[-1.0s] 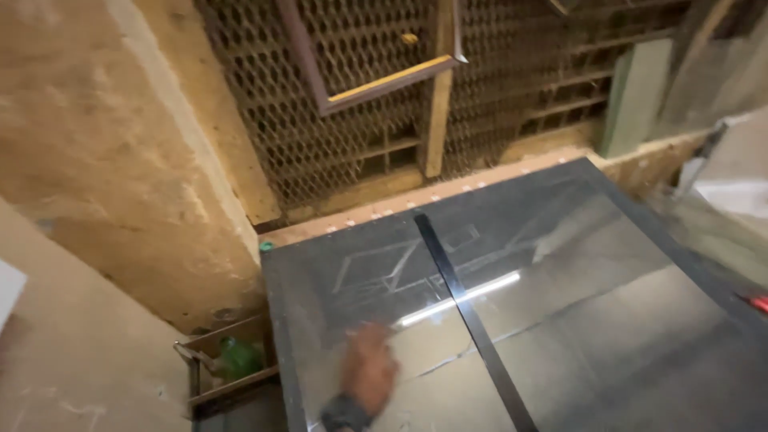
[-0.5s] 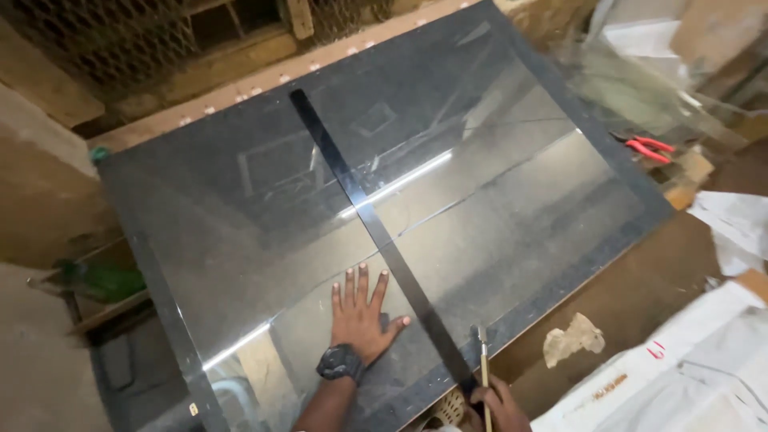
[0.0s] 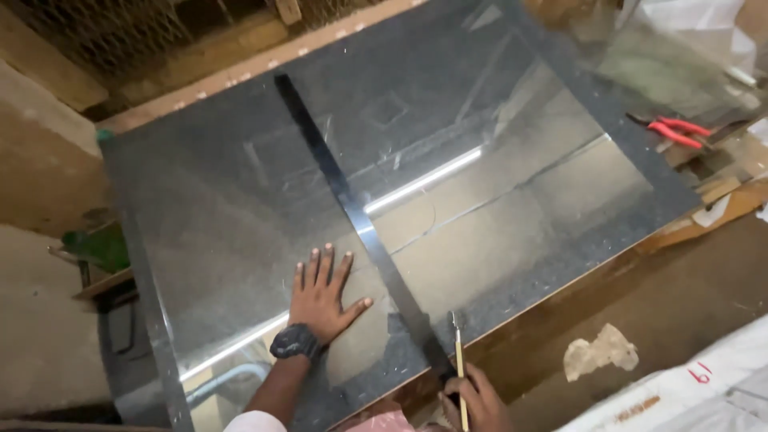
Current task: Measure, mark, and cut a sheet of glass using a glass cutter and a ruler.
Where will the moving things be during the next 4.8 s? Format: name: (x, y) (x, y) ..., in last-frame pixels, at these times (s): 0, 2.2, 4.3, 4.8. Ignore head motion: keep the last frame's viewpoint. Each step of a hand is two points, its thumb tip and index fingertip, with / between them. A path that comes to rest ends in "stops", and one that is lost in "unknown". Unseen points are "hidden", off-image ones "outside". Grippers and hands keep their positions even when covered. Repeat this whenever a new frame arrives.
long black ruler: (365, 228) (368, 225) (326, 161) (328, 163)
brass-handled glass cutter: (460, 370) (458, 342) hidden hidden
left hand: (368, 299)/(347, 251) (387, 294)/(365, 249) (307, 139)/(282, 91) (311, 140)/(286, 90)
right hand: (440, 399)/(451, 387) (441, 371)/(448, 365) unknown

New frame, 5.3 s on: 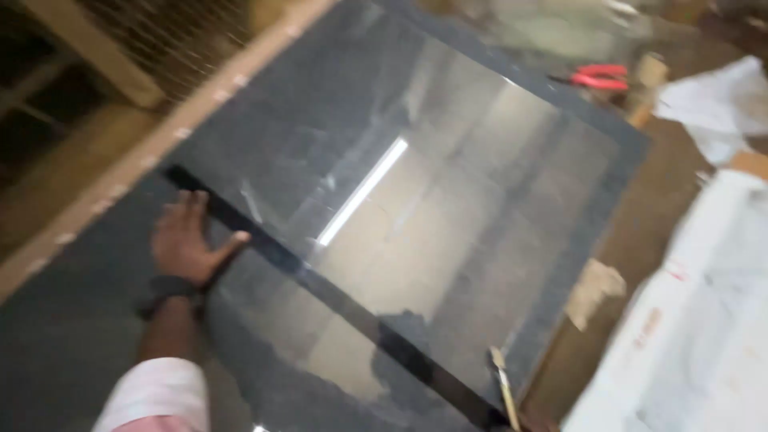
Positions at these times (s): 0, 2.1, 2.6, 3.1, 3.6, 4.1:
long black ruler: (326, 294) (335, 287) (349, 298) (305, 260) (298, 231) (268, 233)
brass-handled glass cutter: (505, 390) hidden (510, 389) (383, 282) (234, 158) (206, 150)
left hand: (248, 237)/(201, 191) (257, 237)/(215, 198) (313, 269)/(247, 213) (317, 266)/(240, 208) (313, 250)/(274, 214) (300, 262)/(253, 219)

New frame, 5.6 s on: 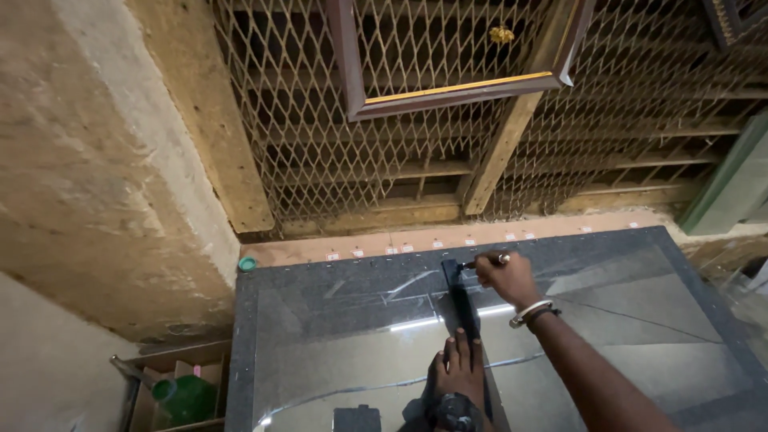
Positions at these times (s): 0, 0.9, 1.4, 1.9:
long black ruler: (476, 354) (483, 369) (504, 417) outside
brass-handled glass cutter: (485, 262) (483, 262) (494, 291) outside
left hand: (479, 369)/(474, 338) (484, 397)/(476, 340) outside/(480, 340) outside/(481, 342)
right hand: (479, 258)/(476, 265) (476, 262)/(478, 266) (481, 292)/(488, 292) outside

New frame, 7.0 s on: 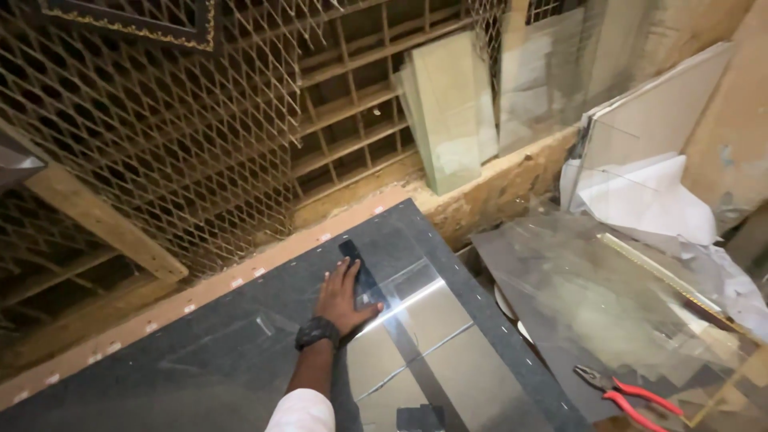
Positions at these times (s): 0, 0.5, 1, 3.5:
long black ruler: (406, 344) (405, 347) (430, 397) (433, 395)
left hand: (382, 308)/(357, 261) (378, 304)/(353, 261) (375, 304)/(359, 272) (395, 335)/(365, 274)

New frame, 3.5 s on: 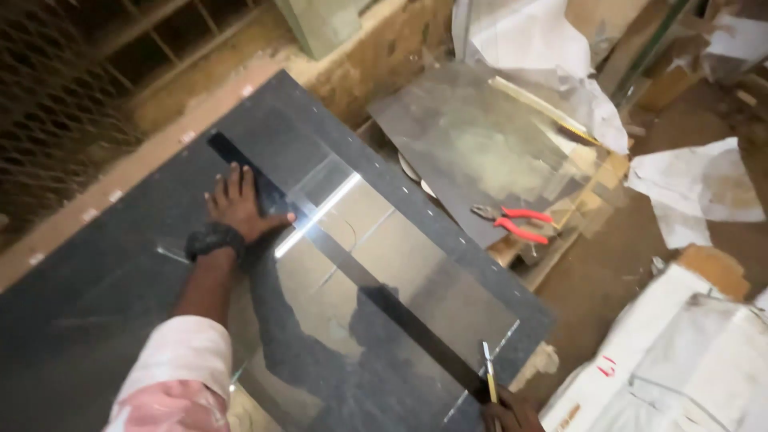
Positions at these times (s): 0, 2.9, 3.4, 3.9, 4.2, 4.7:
long black ruler: (348, 265) (346, 260) (349, 262) (307, 220) (303, 209) (295, 207)
brass-handled glass cutter: (491, 384) (492, 379) (496, 385) (383, 244) (305, 147) (256, 125)
left hand: (298, 221)/(247, 167) (321, 249)/(286, 189) (325, 251)/(289, 188) (324, 236)/(267, 182) (318, 229)/(278, 186) (308, 219)/(279, 189)
right hand: outside/(483, 426) (494, 411)/(486, 400) (491, 413)/(491, 402) (445, 216)/(429, 207) (312, 132)/(298, 145) (249, 122)/(246, 124)

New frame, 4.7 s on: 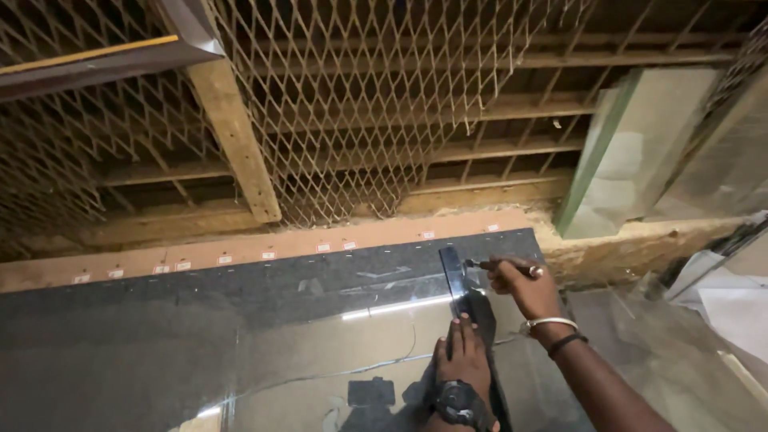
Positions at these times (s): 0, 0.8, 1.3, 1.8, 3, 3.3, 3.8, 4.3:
long black ruler: (478, 350) outside outside outside (492, 407) outside outside (489, 364)
brass-handled glass cutter: (504, 268) outside outside outside hidden hidden outside (577, 362)
left hand: (484, 372)/(473, 324) outside/(480, 326) (499, 430)/(478, 324) (499, 429)/(481, 321) (492, 426)/(471, 318) (484, 410)/(468, 313) outside/(488, 330) (490, 394)/(475, 317)
right hand: (503, 263)/(493, 259) outside outside outside unknown

